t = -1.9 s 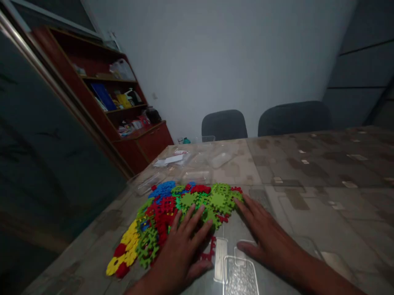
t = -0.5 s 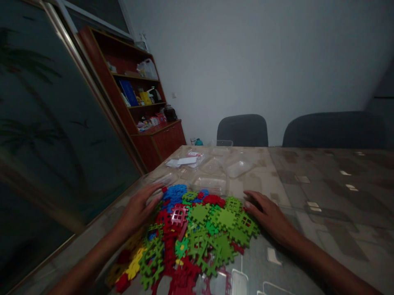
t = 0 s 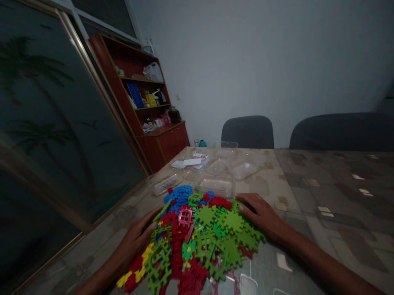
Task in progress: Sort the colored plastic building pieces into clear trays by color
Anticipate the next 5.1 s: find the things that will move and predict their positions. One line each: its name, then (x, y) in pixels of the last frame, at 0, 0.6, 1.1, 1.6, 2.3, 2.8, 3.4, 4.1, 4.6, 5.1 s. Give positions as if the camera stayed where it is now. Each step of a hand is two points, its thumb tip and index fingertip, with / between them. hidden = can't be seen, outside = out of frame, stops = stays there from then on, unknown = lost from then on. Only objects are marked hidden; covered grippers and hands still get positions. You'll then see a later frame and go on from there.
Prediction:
pile of colored plastic building pieces: (194, 236) (216, 247) (226, 245) (236, 244) (234, 245) (234, 244) (239, 251) (258, 254) stops
left hand: (156, 221)/(161, 209) (190, 247)/(194, 227) unknown
right hand: (238, 206)/(235, 198) (261, 242)/(251, 224) unknown

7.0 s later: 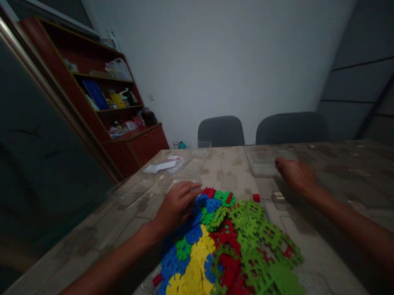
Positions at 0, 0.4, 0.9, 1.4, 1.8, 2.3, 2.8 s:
deep clear plastic tray: (266, 164) (292, 168) (299, 175) (307, 177) stops
shallow clear plastic tray: (179, 185) (179, 185) (179, 185) (186, 181) (254, 210) (346, 210) outside
left hand: (194, 198)/(204, 192) (227, 180)/(235, 179) (174, 192)/(181, 188) (183, 186)/(185, 187) (243, 223)/(240, 222) (256, 241)/(267, 233) (251, 232)/(266, 226)
right hand: (275, 168)/(279, 167) (302, 176)/(304, 173) (323, 186)/(318, 186) (338, 190)/(329, 183) (293, 193)/(279, 188) outside/(376, 187) outside

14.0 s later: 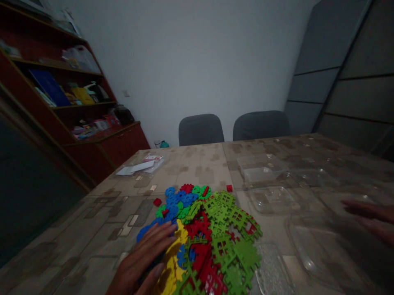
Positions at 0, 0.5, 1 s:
pile of colored plastic building pieces: (202, 239) (202, 239) (197, 248)
left hand: (162, 264)/(176, 239) (152, 242)/(164, 225) (188, 243)/(192, 211)

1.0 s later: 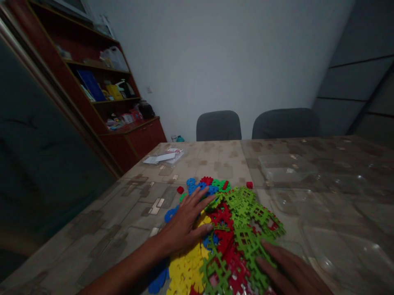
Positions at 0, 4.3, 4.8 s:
left hand: (212, 227)/(215, 200) (188, 280)/(196, 253) (186, 248)/(190, 244)

